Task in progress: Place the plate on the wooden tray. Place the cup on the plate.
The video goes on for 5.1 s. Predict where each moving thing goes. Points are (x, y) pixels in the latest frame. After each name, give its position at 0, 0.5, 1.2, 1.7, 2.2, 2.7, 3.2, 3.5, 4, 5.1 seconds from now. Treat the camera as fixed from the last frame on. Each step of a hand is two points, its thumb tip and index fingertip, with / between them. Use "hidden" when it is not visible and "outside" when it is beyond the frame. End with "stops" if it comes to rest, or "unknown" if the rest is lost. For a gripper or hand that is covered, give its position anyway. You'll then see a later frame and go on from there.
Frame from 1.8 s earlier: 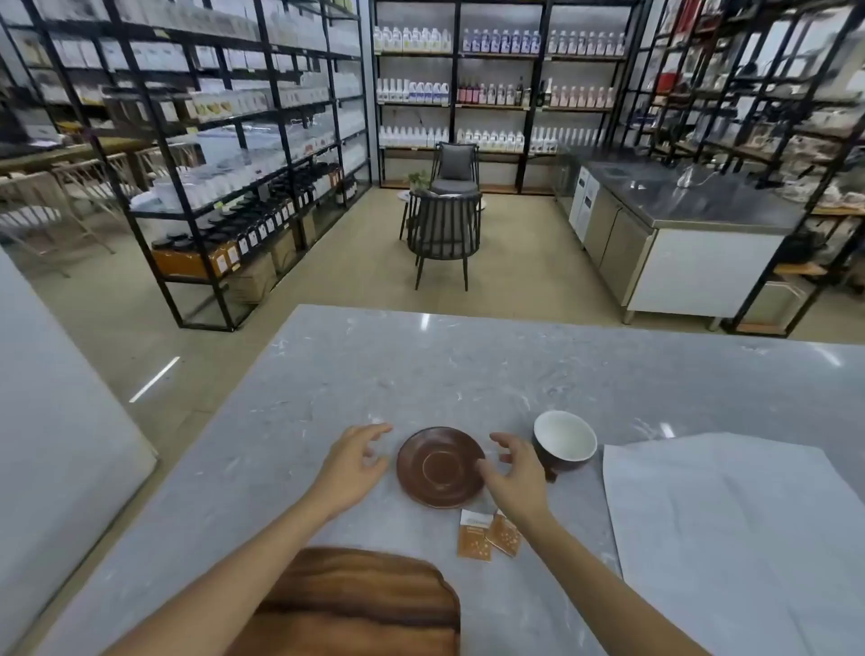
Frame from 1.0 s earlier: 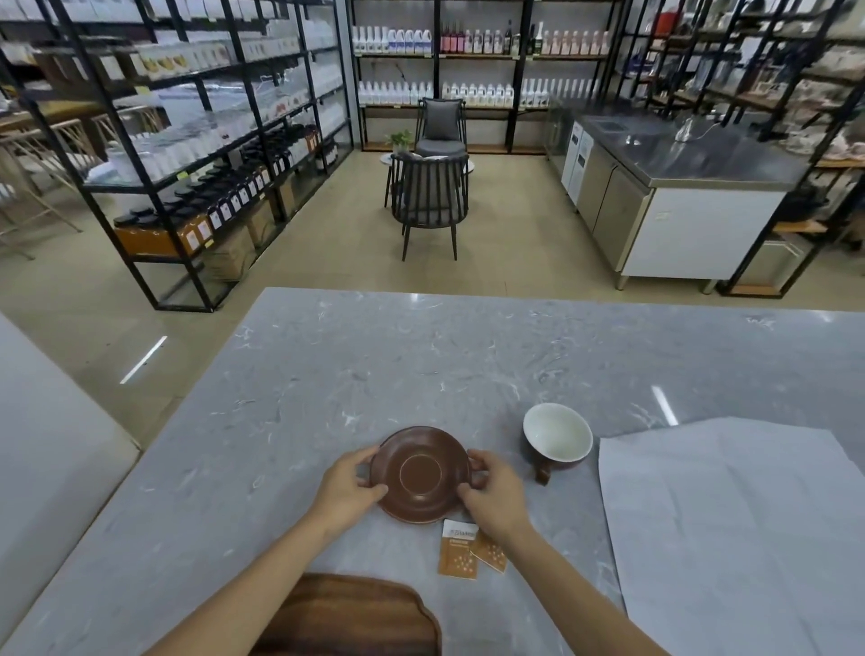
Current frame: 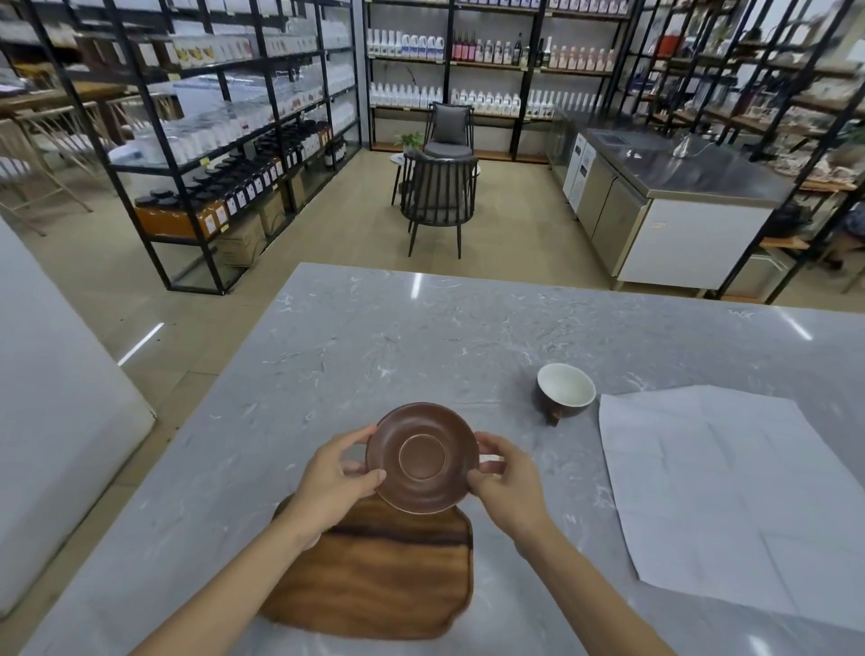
brown saucer plate: (422, 457) (389, 527) (384, 544) (384, 545) (387, 546) (384, 559) stops
brown cup with white interior: (565, 390) (565, 390) (565, 390) (565, 390) (565, 390) (565, 390) (565, 390) (565, 390) (565, 387) (510, 399)
left hand: (385, 476)/(377, 428) (348, 546)/(342, 487) (339, 585)/(325, 526) (334, 582)/(321, 526) (336, 589)/(322, 532) (349, 495)/(332, 445) (491, 392)/(489, 366) (546, 383)/(538, 360) (548, 388)/(547, 368) (491, 406)/(487, 378)
right hand: (473, 478)/(467, 441) (442, 553)/(440, 509) (415, 593)/(432, 544) (408, 592)/(426, 541) (415, 593)/(427, 545) (484, 543)/(486, 523) (570, 444)/(562, 433) (562, 411)/(544, 418) (552, 409)/(538, 414) (497, 435)/(484, 442)

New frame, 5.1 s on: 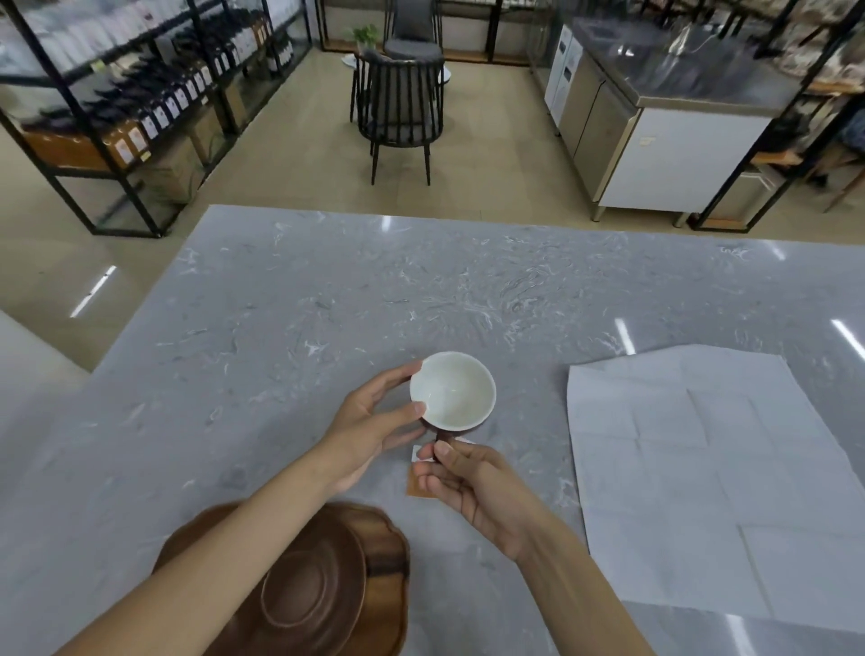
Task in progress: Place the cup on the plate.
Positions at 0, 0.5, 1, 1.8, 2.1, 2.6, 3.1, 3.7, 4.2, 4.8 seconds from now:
brown cup with white interior: (453, 392) (345, 473) (272, 568) (265, 606) (266, 607) (267, 604) (269, 601) (267, 605) (281, 619) (281, 619)
left hand: (426, 407)/(423, 368) (313, 499)/(308, 447) (231, 603)/(228, 539) (225, 648)/(224, 571) outside/(230, 558) outside/(226, 561) (234, 650)/(230, 552) (231, 652)/(225, 559) (296, 586)/(315, 568) (609, 625)/(620, 580)
right hand: (434, 444)/(416, 456) (320, 549)/(302, 566) outside outside (295, 632)/(309, 594) (282, 638)/(309, 560) (273, 647)/(312, 557) (278, 642)/(311, 559) (416, 646)/(404, 623) (688, 622)/(670, 599)

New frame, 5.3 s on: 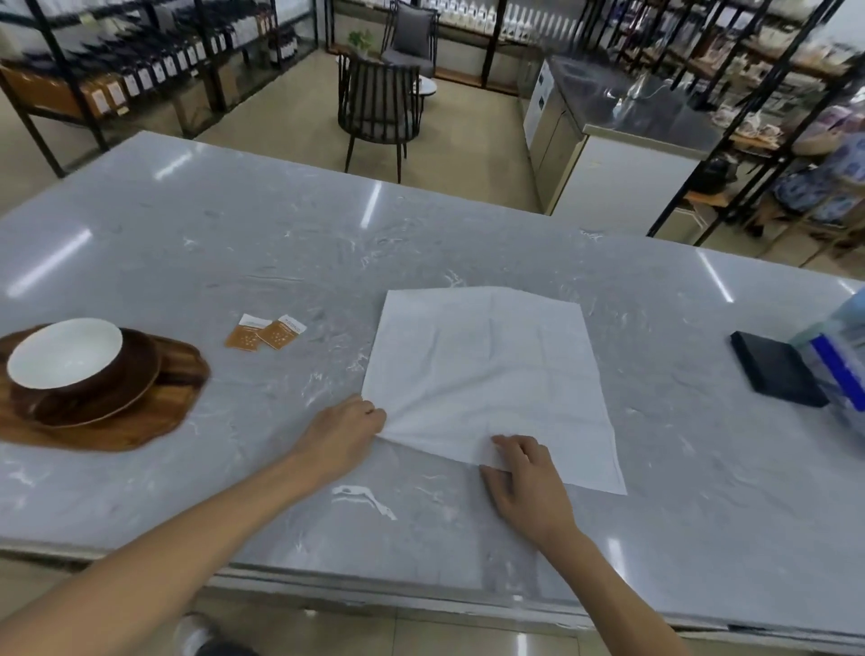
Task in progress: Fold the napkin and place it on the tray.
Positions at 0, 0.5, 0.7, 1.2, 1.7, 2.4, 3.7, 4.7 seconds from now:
white napkin: (489, 376) (476, 420) (470, 435) (462, 444) (459, 444) (451, 433) (445, 432) (480, 388)
left hand: (347, 441)/(359, 440) (339, 493)/(334, 495) (320, 510)/(323, 513) (305, 534)/(311, 537) (293, 506)/(296, 506) (339, 352)/(316, 365) (352, 349)/(353, 343) (327, 321)/(336, 305)
right hand: (491, 474)/(499, 446) (509, 605)/(515, 540) (541, 612)/(531, 554) (575, 609)/(574, 600) (641, 567)/(634, 574) (595, 392)/(597, 378) (570, 395)/(569, 394) (686, 379)/(668, 376)

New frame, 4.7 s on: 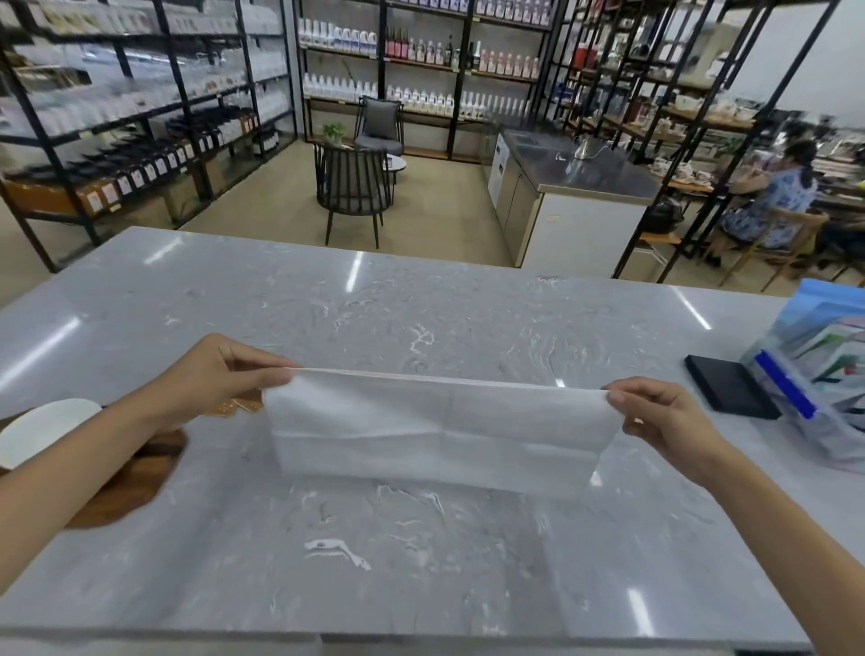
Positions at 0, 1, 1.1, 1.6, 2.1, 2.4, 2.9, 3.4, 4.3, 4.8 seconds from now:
white napkin: (443, 430) (425, 489) (431, 489) (431, 489) (428, 496) (404, 512) (367, 543) (373, 566) (464, 516) (463, 517)
left hand: (286, 378)/(296, 364) (388, 479)/(383, 442) (369, 477)/(358, 440) (323, 526)/(328, 481) (301, 603)/(300, 555) outside/(285, 563) (223, 640)/(254, 587) (280, 562)/(288, 561) (459, 429)/(462, 427) (456, 437)/(459, 427)
right hand: (612, 400)/(603, 399) (469, 480)/(473, 445) (509, 482)/(517, 448) (518, 544)/(520, 512) (439, 583)/(436, 554) outside/(272, 619) outside outside (560, 501)/(569, 496) (556, 512)/(572, 505)

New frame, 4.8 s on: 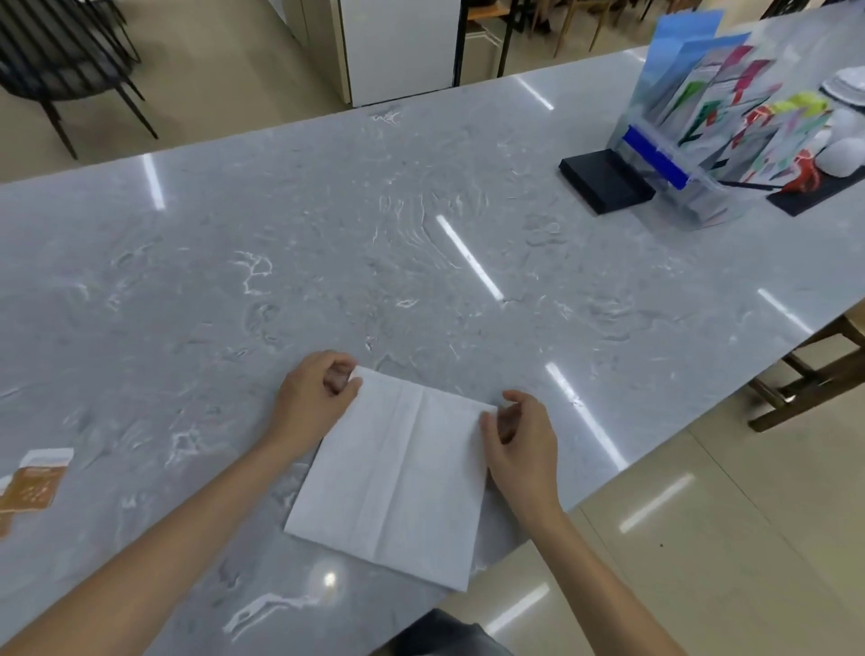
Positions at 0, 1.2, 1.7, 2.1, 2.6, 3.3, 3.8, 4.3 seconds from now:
white napkin: (399, 473) (410, 473) (389, 488) (374, 556) (309, 627) (319, 552) (315, 543) (335, 548)
left hand: (352, 387)/(350, 372) (361, 470)/(373, 427) outside/(412, 603) outside outside (228, 553)/(215, 547) (296, 540)/(290, 491) (284, 560)/(264, 498)
right hand: (491, 416)/(504, 397) (418, 609)/(421, 541) (423, 615)/(422, 600) outside/(381, 638) (444, 640)/(422, 626) (392, 503)/(406, 469) (319, 536)/(329, 478) (394, 530)/(419, 475)

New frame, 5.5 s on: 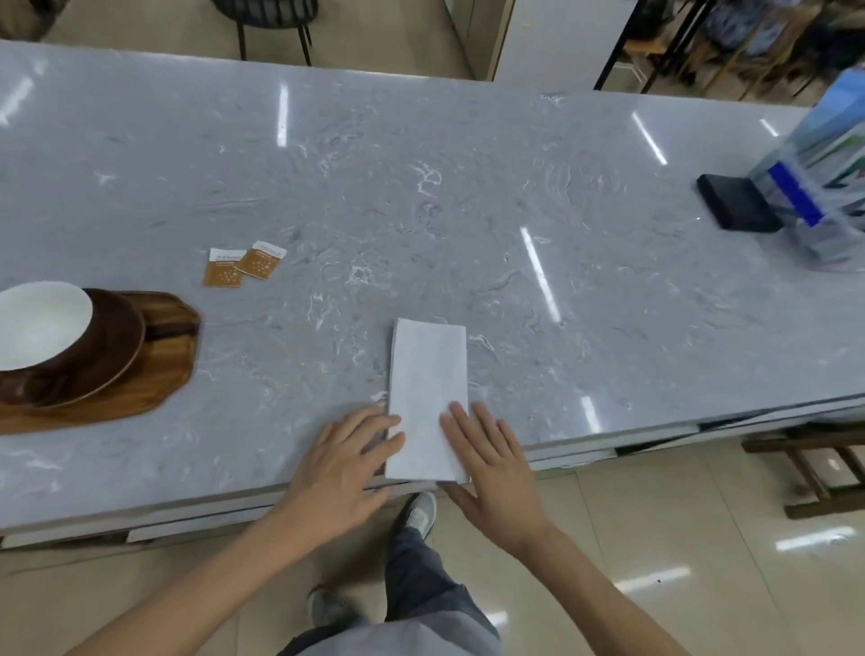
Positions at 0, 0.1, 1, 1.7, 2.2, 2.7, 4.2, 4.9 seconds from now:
white napkin: (428, 399) (427, 411) (434, 388) (426, 383) (423, 403) (424, 401) (424, 369) (418, 367)
left hand: (387, 495)/(397, 446) (371, 489)/(392, 463) (404, 378)/(395, 357) (423, 385)/(414, 337) (425, 421)/(423, 368) (407, 439)/(421, 381) (403, 340)/(386, 305) (389, 356)/(370, 336)
right hand: (444, 479)/(450, 416) (461, 478)/(446, 429) (464, 385)/(480, 358) (442, 388)/(455, 351) (432, 409)/(444, 363) (438, 442)/(438, 394) (447, 357)/(454, 335) (434, 364)/(436, 368)

